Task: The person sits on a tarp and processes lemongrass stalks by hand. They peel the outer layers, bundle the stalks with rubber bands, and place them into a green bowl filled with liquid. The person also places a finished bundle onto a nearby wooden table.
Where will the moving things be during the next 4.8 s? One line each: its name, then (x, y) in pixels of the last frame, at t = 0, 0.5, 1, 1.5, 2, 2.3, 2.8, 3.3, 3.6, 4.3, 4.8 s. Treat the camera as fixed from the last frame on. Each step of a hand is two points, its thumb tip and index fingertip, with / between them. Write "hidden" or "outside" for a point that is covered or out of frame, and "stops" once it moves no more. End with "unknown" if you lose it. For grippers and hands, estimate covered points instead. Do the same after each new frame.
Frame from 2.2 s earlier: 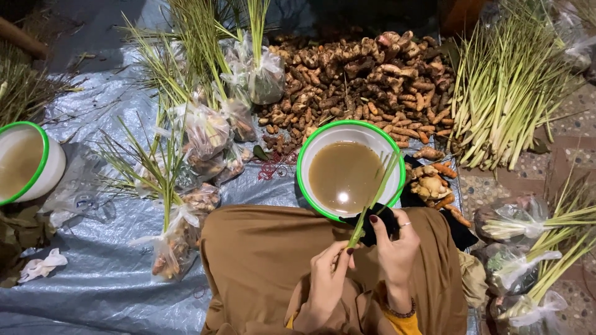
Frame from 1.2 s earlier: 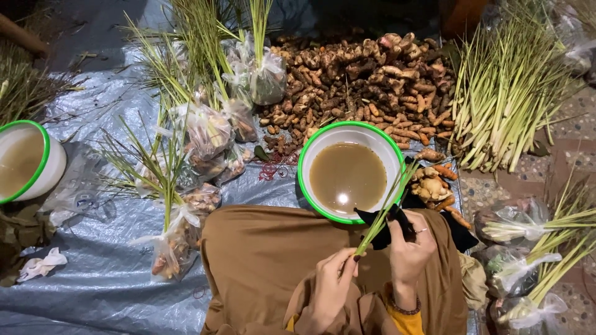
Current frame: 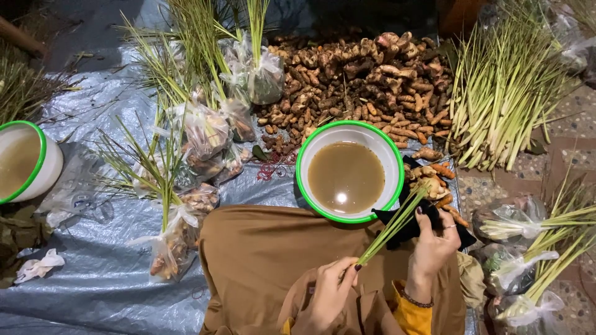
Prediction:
lemongrass stalk: (381, 240) (375, 242) (375, 242) (371, 239) (346, 222) (348, 220) (357, 226) (363, 227) (366, 229) (370, 234) (381, 237)
black wiping cloth: (406, 223) (412, 226) (414, 226) (410, 224) (398, 224) (360, 225) (368, 225) (377, 226) (382, 226) (394, 227) (406, 223)
left hand: (355, 270)/(361, 263) (353, 268)/(360, 262) (353, 269)/(359, 263) (348, 266)/(354, 259) (335, 249)/(339, 238) (336, 250)/(340, 240) (341, 255)/(348, 246) (345, 258)/(351, 248) (349, 260)/(355, 252) (353, 260)/(363, 259) (359, 265)/(371, 265)
right hand: (423, 216)/(431, 208) (424, 216)/(429, 210) (427, 215)/(432, 210) (425, 214)/(430, 208) (409, 227)/(414, 209) (374, 226)/(370, 207) (365, 227)/(367, 211) (371, 222)/(377, 214) (378, 223)/(383, 217) (390, 226)/(393, 214) (401, 220)/(414, 209)

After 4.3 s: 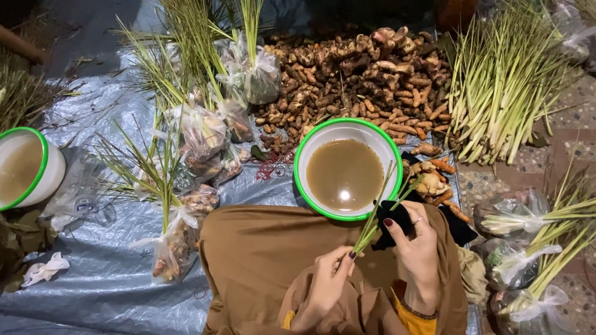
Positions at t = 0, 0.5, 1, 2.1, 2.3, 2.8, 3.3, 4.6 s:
lemongrass stalk: (368, 231) (378, 233) (378, 236) (381, 243) (381, 242) (377, 246) (380, 248) (383, 253)
black wiping cloth: (391, 223) (404, 219) (406, 220) (415, 222) (413, 221) (409, 224) (417, 223) (426, 222)
left hand: (352, 257)/(361, 256) (357, 262)/(369, 262) (356, 264)/(368, 263) (362, 268)/(373, 269) (359, 267)/(371, 266) (357, 268)/(369, 270) (360, 270)/(371, 273) (360, 275)/(370, 280)
right hand: (387, 223)/(390, 210) (399, 216)/(411, 205) (402, 215)/(413, 203) (415, 215)/(432, 202) (411, 215)/(423, 205) (414, 218)/(423, 204) (418, 214)/(426, 206) (433, 214)/(441, 207)

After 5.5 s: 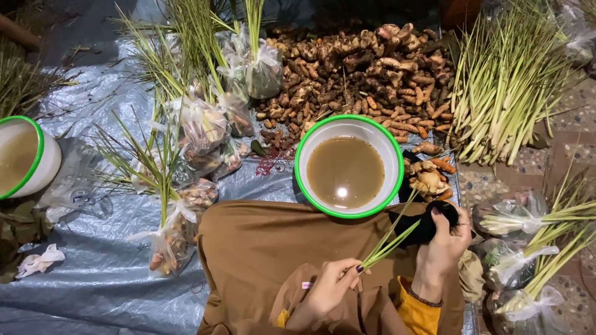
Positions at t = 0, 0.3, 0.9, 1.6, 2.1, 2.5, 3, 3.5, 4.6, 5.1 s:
lemongrass stalk: (380, 251) (378, 253) (349, 217) (346, 216) (346, 218) (347, 211) (363, 209) (372, 207) (393, 213) (397, 221)
black wiping cloth: (426, 223) (430, 223) (405, 206) (342, 220) (346, 227) (336, 226) (336, 226) (342, 230) (356, 227) (370, 228)
left hand: (357, 270)/(368, 273) (355, 270)/(367, 274) (337, 241)/(349, 240) (340, 243)/(351, 243) (340, 244)/(349, 244) (338, 240)/(347, 243) (347, 243)/(351, 253) (354, 246)/(359, 242) (371, 250)/(375, 240) (371, 257)/(373, 254)
right hand: (437, 214)/(443, 204) (442, 213)/(448, 206) (420, 221)/(419, 212) (355, 232)/(357, 229) (346, 243)/(346, 217) (344, 235)/(335, 219) (353, 232)/(338, 226) (362, 227)/(349, 224) (392, 220)/(372, 225) (406, 214)/(385, 220)

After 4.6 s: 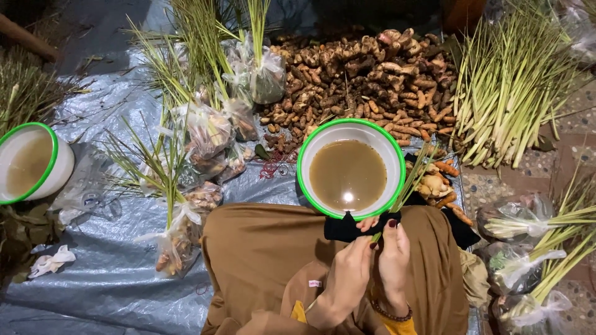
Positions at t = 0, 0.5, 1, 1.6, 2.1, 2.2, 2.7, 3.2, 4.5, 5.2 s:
lemongrass stalk: (391, 214) (395, 222) (395, 229) (396, 242) (400, 253) (400, 253) (395, 278) (362, 226) (335, 209) (338, 215)
black wiping cloth: (354, 228) (368, 229) (376, 227) (386, 225) (400, 226) (400, 226) (436, 224) (390, 212) (338, 218) (328, 224)
left hand: (369, 250)/(373, 241) (369, 257)/(371, 255) (369, 265)/(373, 262) (368, 279)/(375, 274) (370, 286)/(376, 281) (369, 287)/(376, 282) (363, 301)/(369, 310) (347, 251)/(355, 259) (332, 237)/(342, 231) (336, 241)/(346, 236)
right hand: (389, 221)/(370, 226) (404, 215)/(384, 221) (411, 213)/(394, 219) (425, 212)/(409, 215) (438, 213)/(423, 216) (440, 212)/(425, 216) (480, 218)/(464, 209) (412, 204)/(400, 178) (345, 230)/(341, 218) (348, 226)/(327, 212)

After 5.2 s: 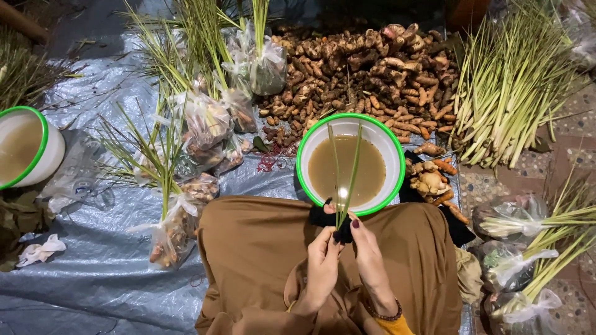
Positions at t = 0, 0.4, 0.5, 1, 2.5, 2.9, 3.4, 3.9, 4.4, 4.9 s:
lemongrass stalk: (341, 212) (341, 213) (344, 211) (365, 206) (381, 207) (390, 220) (399, 231) (408, 236) (408, 245) (413, 247)
black wiping cloth: (332, 221) (328, 222) (330, 224) (337, 227) (353, 226) (369, 224) (388, 221) (396, 219) (408, 219) (413, 220)
left hand: (339, 238)/(348, 233) (337, 239)/(346, 237) (337, 242)/(345, 238) (353, 242)/(356, 249) (366, 246)/(372, 239) (373, 255)/(383, 247) (382, 264)/(391, 256) (383, 269)/(392, 263) (385, 275)/(394, 270) (385, 280)/(397, 278)
right hand: (352, 223)/(331, 208) (338, 233)/(326, 217) (337, 233)/(327, 219) (354, 225)/(346, 222) (374, 215)/(363, 216) (394, 210)/(383, 214) (417, 209)/(406, 210) (431, 209)/(420, 207) (443, 210)/(433, 207) (453, 209)/(442, 209)

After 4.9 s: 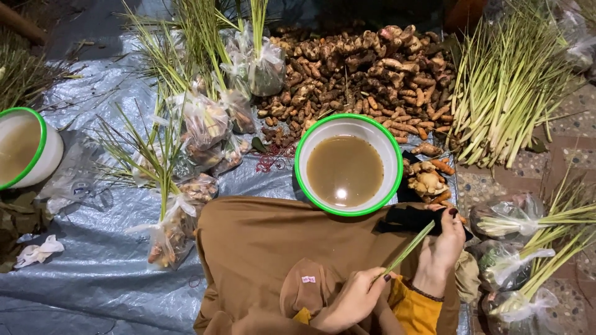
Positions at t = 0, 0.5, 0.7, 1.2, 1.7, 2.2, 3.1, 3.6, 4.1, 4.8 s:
lemongrass stalk: (410, 247) (405, 250) (370, 221) (298, 179) (380, 166) (412, 159) (381, 135) (379, 134) (409, 144) (421, 173)
black wiping cloth: (410, 220) (422, 221) (422, 218) (327, 251) (348, 237) (361, 230) (343, 226) (330, 232) (343, 230) (367, 225)
left hand: (382, 279)/(394, 277) (375, 276)/(385, 282) (354, 251)/(363, 254) (306, 191)/(316, 190) (318, 220)/(327, 215) (340, 236)/(347, 238) (340, 240)/(345, 245) (341, 245)/(347, 240) (358, 256)/(360, 251) (363, 274)/(368, 264)
right hand: (450, 209)/(439, 208) (473, 214)/(455, 207) (466, 211)/(448, 190) (331, 240)/(322, 236) (350, 223)/(343, 213) (368, 216)/(358, 203) (351, 232)/(355, 212) (343, 233)/(335, 222) (369, 224)/(356, 228) (397, 219)/(381, 224)

